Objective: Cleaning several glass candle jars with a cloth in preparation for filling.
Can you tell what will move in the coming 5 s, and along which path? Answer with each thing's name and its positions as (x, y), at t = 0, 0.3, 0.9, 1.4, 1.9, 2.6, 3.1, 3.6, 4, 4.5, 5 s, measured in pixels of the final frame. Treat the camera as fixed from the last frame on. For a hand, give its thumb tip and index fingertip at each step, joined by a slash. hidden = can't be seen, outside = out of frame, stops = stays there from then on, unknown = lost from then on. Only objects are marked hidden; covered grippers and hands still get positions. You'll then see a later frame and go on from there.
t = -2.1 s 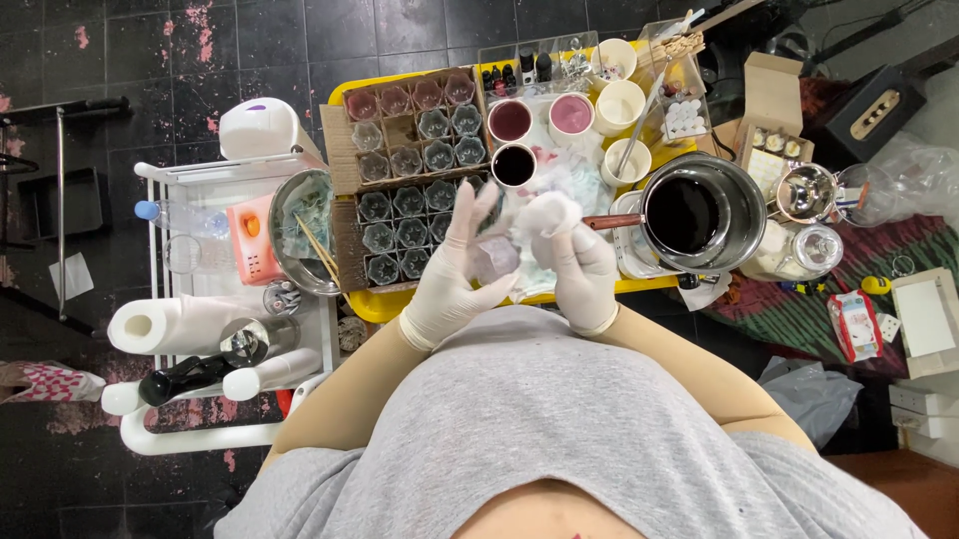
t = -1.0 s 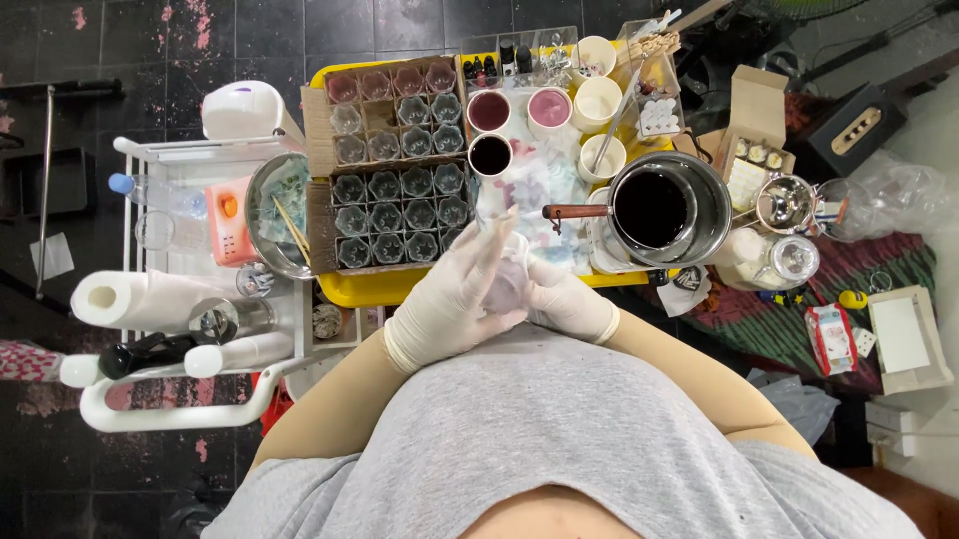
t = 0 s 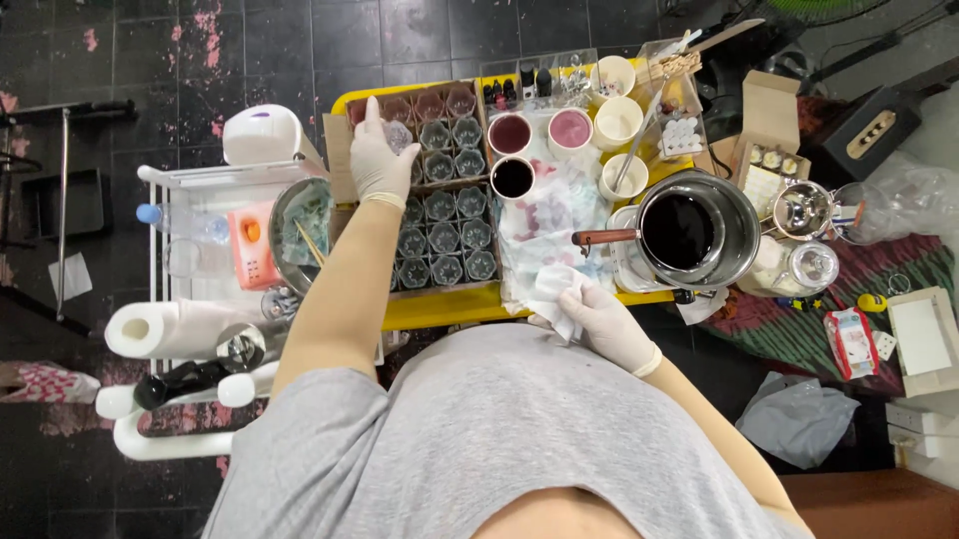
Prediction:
white cloth: (556, 295) (549, 295) (539, 299) (550, 297) (534, 254) (514, 254) (563, 267) (572, 275) (592, 241) (584, 270) (599, 269)
small glass candle jar: (396, 136) (418, 144) stops
small glass candle jar: (395, 150) (385, 147) (374, 144) (363, 140) (473, 245) (536, 285) (611, 297) (601, 283) (617, 292) (628, 291) (626, 296)
left hand: (419, 150)/(370, 96) (431, 153)/(385, 105) (394, 154)/(351, 135) (380, 148)/(336, 121) (457, 231)/(447, 201) (537, 299)/(501, 227) (585, 320)/(558, 226) (560, 286)/(535, 209) (554, 309)/(533, 203) (572, 320)/(579, 237) (571, 325)/(574, 253)
right hand: (561, 295)/(541, 278) (557, 296)/(540, 287) (556, 297)/(546, 305) (571, 285)/(554, 297) (555, 250)/(542, 264) (536, 268)/(514, 238) (578, 269)/(567, 260) (578, 300)/(590, 251) (607, 262)/(590, 262) (600, 275)/(579, 260) (607, 278)/(592, 251)

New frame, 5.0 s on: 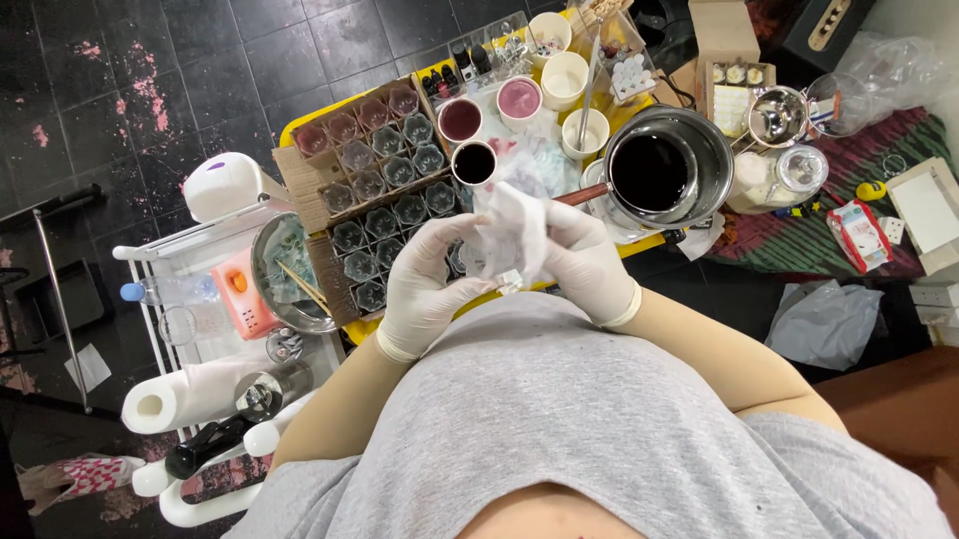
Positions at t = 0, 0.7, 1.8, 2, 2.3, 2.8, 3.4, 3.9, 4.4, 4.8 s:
white cloth: (517, 229) (532, 232) (500, 244) (490, 263) (500, 243) (503, 228) (489, 225) (492, 232) (495, 225) (506, 243)
small glass candle jar: (485, 250) (496, 250) (476, 245) (472, 254) (479, 250) (482, 254) (466, 272) (452, 268) (317, 198) (313, 162)
left hand: (497, 290)/(482, 220) (496, 284)/(484, 223) (488, 278)/(457, 206) (483, 278)/(450, 195) (493, 284)/(462, 204) (481, 282)/(464, 196) (458, 300)/(483, 268) (449, 297)/(469, 266) (333, 207)/(318, 174) (340, 170)/(284, 139)
right hand: (524, 236)/(508, 212) (539, 221)/(521, 209) (520, 253)/(497, 233) (487, 264)/(466, 224) (503, 231)/(487, 232) (512, 228)/(479, 206) (491, 243)/(461, 177) (490, 249)/(448, 225) (491, 235)/(479, 189) (498, 243)/(499, 228)

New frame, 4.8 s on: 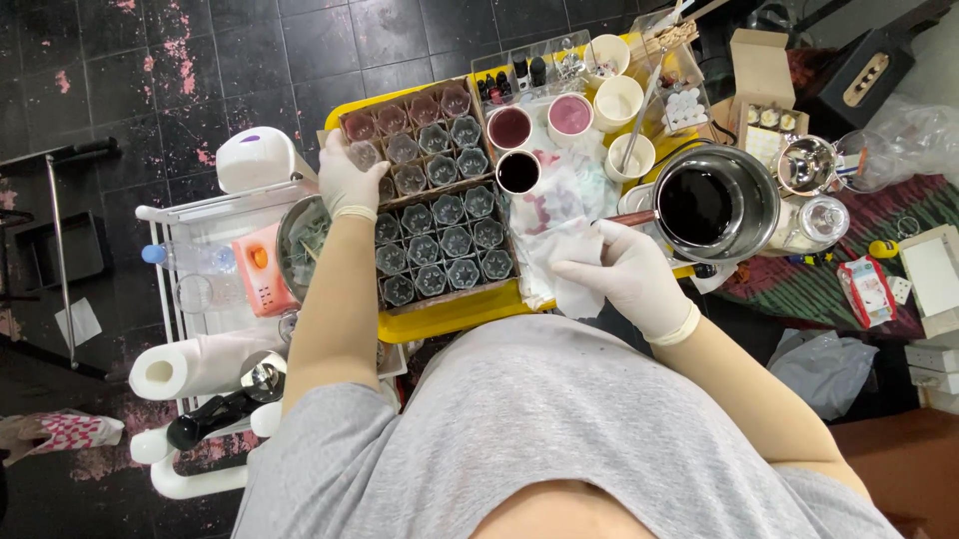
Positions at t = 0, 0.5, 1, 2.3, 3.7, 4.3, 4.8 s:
white cloth: (569, 266) (562, 262) (570, 263) (562, 272) (567, 235) (563, 255) (555, 272)
small glass candle jar: (361, 156) (382, 163) stops
small glass candle jar: (382, 187) (380, 185) (378, 183) (381, 186) (549, 255) stops
left hand: (388, 168)/(338, 130) (395, 180)/(358, 163) (394, 193)/(369, 178) (403, 201)/(375, 177) (548, 295)/(509, 199) (542, 276)/(515, 195) (539, 286)/(510, 199)
right hand: (563, 266)/(563, 250) (561, 265)/(555, 247) (566, 271)/(560, 256) (555, 278)/(564, 275) (557, 257)/(564, 240) (606, 279)/(590, 271) (590, 262)/(622, 232)

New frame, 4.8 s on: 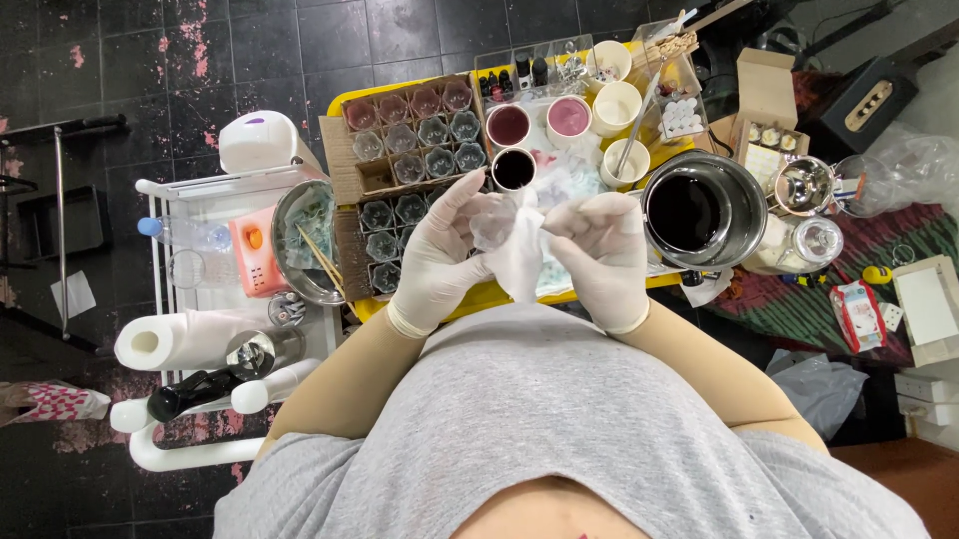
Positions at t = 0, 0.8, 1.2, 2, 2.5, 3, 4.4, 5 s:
white cloth: (518, 252) (547, 230) (550, 215) (526, 226) (521, 226) (467, 185) (477, 207) (477, 223)
small glass candle jar: (490, 223) (519, 229) (525, 223) (498, 211) (497, 211) (435, 174) (440, 187) (449, 207)
left hand: (502, 263)/(479, 177) (536, 271)/(505, 173) (529, 260)/(494, 164) (503, 244)/(481, 146) (502, 251)/(488, 158) (452, 206)/(421, 132) (454, 214)/(434, 145) (455, 238)/(437, 163)
right hand: (554, 244)/(585, 215) (568, 246)/(533, 179) (543, 248)/(551, 190) (531, 291)/(518, 172) (530, 291)/(518, 178) (575, 272)/(585, 266) (567, 271)/(550, 265) (591, 221)/(545, 196)

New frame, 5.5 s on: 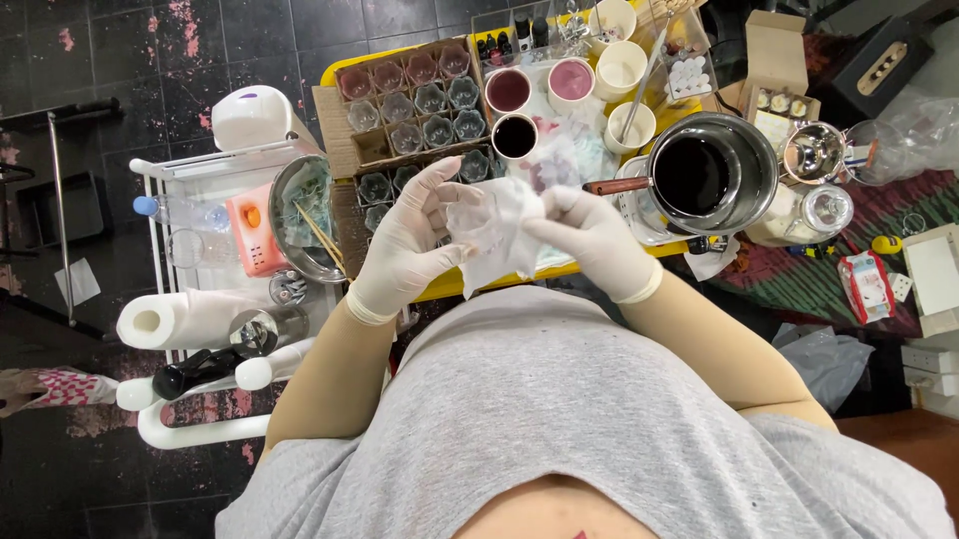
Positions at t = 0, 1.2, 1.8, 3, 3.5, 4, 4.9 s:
white cloth: (499, 231) (521, 188) (548, 198) (536, 224) (602, 222) (592, 226) (584, 233)
small glass candle jar: (469, 219) (531, 236) (529, 227) (508, 241) (356, 157) (356, 150) hidden
left hand: (473, 254)/(455, 162) (537, 268)/(521, 207) (543, 281)/(520, 197) (531, 271)/(509, 216) (380, 168)/(343, 147) (396, 152)/(362, 142) (409, 154)/(373, 145)
right hand: (532, 228)/(532, 224) (557, 191)/(517, 199) (561, 239)/(518, 171) (559, 205)/(532, 221) (645, 183)/(576, 183) (633, 187)/(565, 188) (626, 199)/(564, 193)

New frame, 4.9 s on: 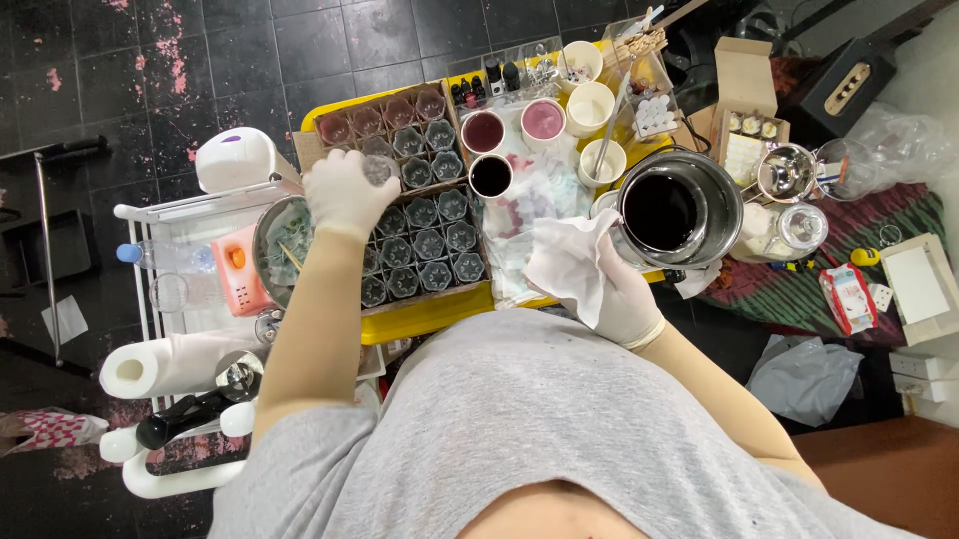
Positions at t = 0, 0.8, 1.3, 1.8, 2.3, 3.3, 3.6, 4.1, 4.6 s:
white cloth: (569, 260) (529, 239) (538, 218) (547, 215) (544, 234) (557, 222) (555, 229) (550, 217) (561, 223)
small glass candle jar: (379, 171) (504, 270) (530, 276) (530, 272) (530, 263) (520, 264) (513, 264) (520, 273) (519, 272)
left hand: (397, 185)/(361, 177) (525, 301)/(513, 243) (539, 302)/(535, 243) (537, 291)/(544, 228) (519, 286)/(524, 220) (532, 286)/(528, 215) (524, 287)/(505, 205) (527, 284)/(532, 225) (528, 292)/(523, 234)
right hand: (608, 228)/(549, 222) (521, 283)/(516, 234) (566, 224)/(519, 203) (562, 223)/(514, 203) (567, 237)/(509, 212) (557, 244)/(526, 203) (556, 263)/(525, 214) (550, 233)/(516, 221) (550, 250)/(535, 215)

